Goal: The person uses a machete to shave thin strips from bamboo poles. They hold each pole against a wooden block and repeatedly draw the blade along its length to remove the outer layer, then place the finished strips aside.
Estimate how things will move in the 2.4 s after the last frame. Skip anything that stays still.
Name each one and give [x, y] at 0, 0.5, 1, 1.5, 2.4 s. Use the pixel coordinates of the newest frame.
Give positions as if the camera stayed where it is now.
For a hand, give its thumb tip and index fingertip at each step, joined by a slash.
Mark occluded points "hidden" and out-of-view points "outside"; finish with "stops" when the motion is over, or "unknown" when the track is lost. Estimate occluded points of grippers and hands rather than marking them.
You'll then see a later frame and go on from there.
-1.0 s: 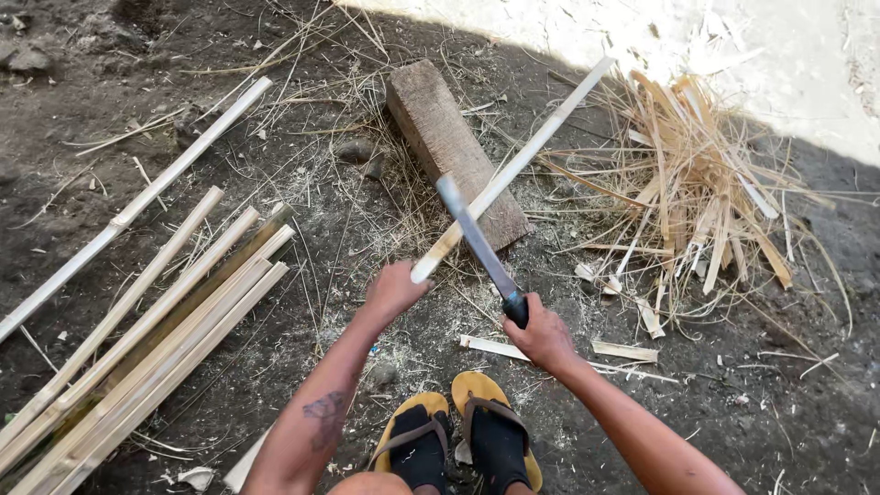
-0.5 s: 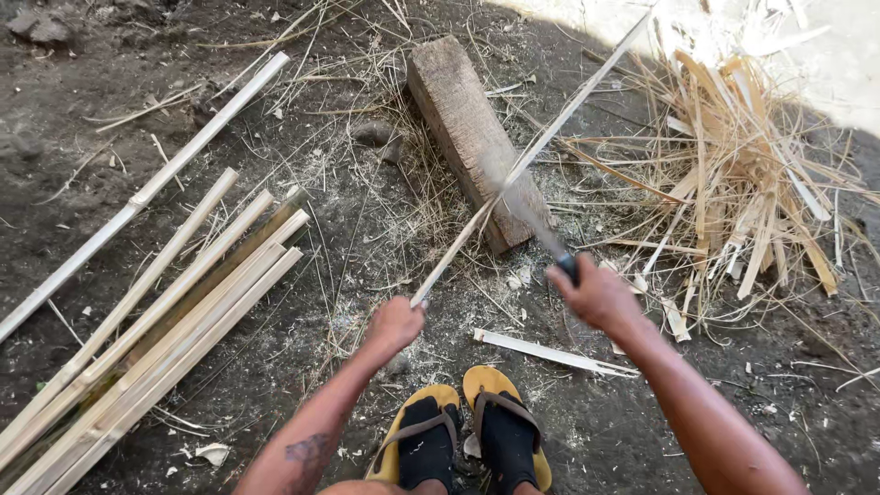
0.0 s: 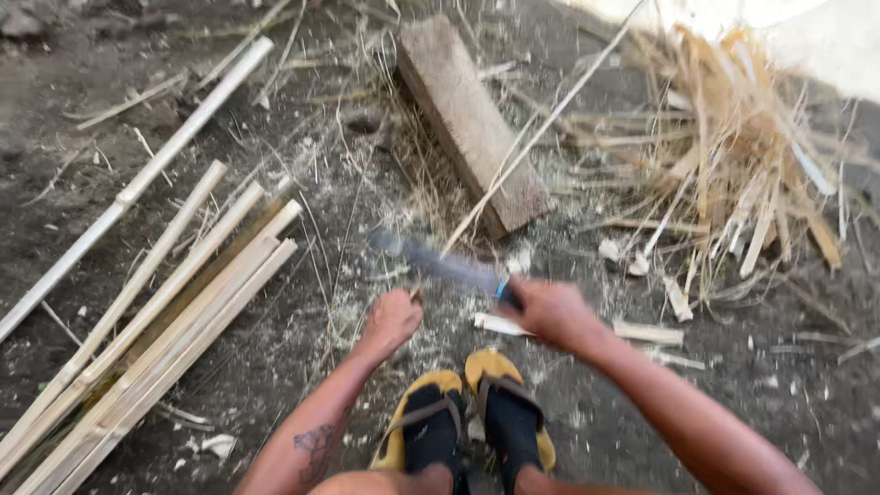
machete with black handle: [451, 268] [473, 235] [448, 271] [469, 230] [620, 114]
long thin bamboo strip: [523, 155] [521, 164] [521, 171] [529, 156] [469, 212]
left hand: [417, 301]/[411, 315] [417, 304]/[407, 321] [403, 306]/[395, 322] [418, 283]/[409, 302] [370, 331]/[357, 347]
right hand: [491, 310]/[514, 302] [508, 290]/[533, 290] [502, 302]/[525, 295] [505, 286]/[528, 283] [627, 170]/[653, 184]

